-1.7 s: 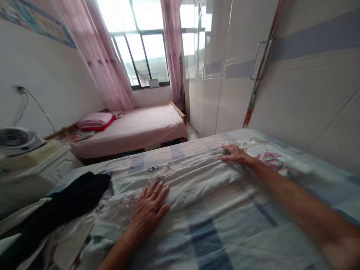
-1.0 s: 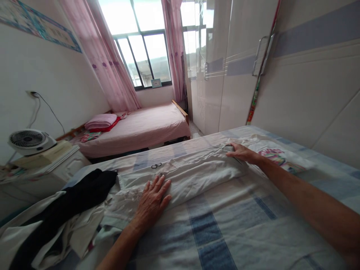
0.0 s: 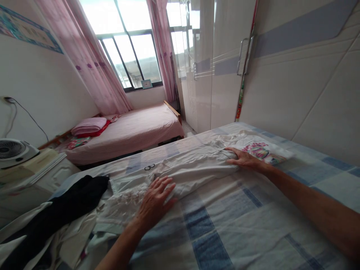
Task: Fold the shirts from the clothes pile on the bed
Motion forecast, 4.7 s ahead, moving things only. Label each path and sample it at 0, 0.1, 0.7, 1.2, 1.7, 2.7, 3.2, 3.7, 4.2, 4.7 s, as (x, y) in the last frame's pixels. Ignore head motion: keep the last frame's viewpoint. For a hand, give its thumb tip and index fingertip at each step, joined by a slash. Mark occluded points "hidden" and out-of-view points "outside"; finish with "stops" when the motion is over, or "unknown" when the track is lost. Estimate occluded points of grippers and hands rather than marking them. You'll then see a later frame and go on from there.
left hand: (175, 198)/(176, 186) (184, 202)/(186, 190) (181, 187)/(188, 183) (184, 189)/(187, 181) (188, 194)/(191, 183) (160, 176)/(161, 173) (155, 175)/(159, 172) (155, 176)/(159, 172) (125, 226)/(129, 206) (122, 214)/(125, 218)
right hand: (229, 161)/(224, 149) (226, 162)/(222, 149) (214, 158)/(210, 149) (229, 145)/(236, 153) (242, 150)/(243, 153) (216, 152)/(215, 153) (214, 146)/(215, 147) (202, 168)/(198, 159) (183, 169)/(180, 160) (173, 181)/(170, 172)

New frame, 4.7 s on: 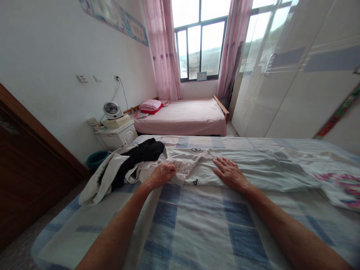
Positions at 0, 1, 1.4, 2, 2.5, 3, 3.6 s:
pale green T-shirt with black script: (228, 171) (228, 169) (228, 169) (226, 167) (229, 167) (228, 167) (234, 167)
left hand: (175, 172)/(176, 176) (196, 155)/(193, 160) (176, 161)/(180, 160) (180, 162)/(183, 157) (186, 168)/(188, 157) (191, 174)/(191, 163) (189, 172)/(185, 159)
right hand: (215, 169)/(213, 161) (215, 169)/(213, 161) (215, 170)/(212, 161) (191, 158)/(191, 162) (200, 154)/(198, 149) (199, 152)/(196, 150) (189, 164)/(190, 154)

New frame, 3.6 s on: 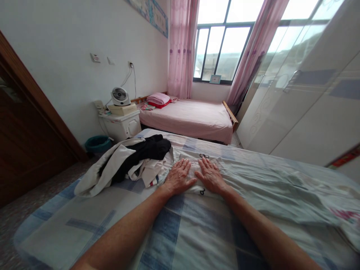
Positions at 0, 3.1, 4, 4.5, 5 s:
pale green T-shirt with black script: (245, 184) hidden (265, 189) (270, 191) (291, 195)
right hand: (196, 170)/(198, 159) (258, 175)/(249, 167) (294, 193)/(290, 177) (297, 189)/(292, 176) (258, 202)/(255, 180)

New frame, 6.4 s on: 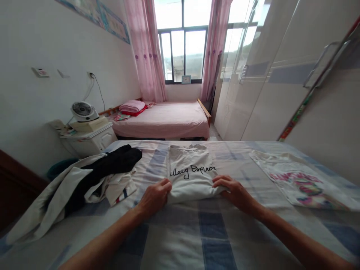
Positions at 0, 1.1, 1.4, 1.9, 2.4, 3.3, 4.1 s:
left hand: (163, 191)/(168, 193) (175, 161)/(173, 164) (174, 159)/(172, 162) (172, 157)/(174, 151) (169, 155)/(169, 157) (181, 157)/(181, 151) (187, 204)/(197, 186)
right hand: (222, 188)/(215, 188) (210, 156)/(209, 152) (208, 156)/(206, 151) (206, 157)/(204, 150) (204, 158)/(203, 152) (205, 158)/(203, 151) (193, 168)/(193, 159)

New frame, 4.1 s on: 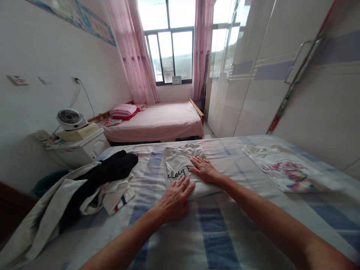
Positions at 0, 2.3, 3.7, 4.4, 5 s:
pale green T-shirt with black script: (188, 171) (289, 166) (251, 158) stops
left hand: (187, 203)/(195, 185) (174, 172)/(173, 163) (166, 142)/(161, 139) (156, 156)/(152, 151) (148, 199)/(150, 183)
right hand: (190, 168)/(189, 159) (311, 176)/(327, 162) (205, 141)/(209, 137) (199, 163)/(199, 155) (210, 177)/(207, 166)

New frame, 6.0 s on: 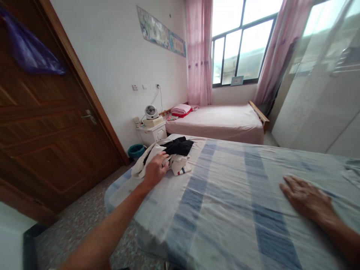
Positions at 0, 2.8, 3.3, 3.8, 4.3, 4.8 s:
black shirt with white trim: (172, 148) (290, 215) (253, 215) (277, 206) (254, 176) (252, 175)
left hand: (168, 164)/(169, 158) (208, 181)/(221, 172) (224, 176)/(229, 163) (206, 136)/(204, 138) (209, 154)/(209, 148) (203, 167)/(206, 157)

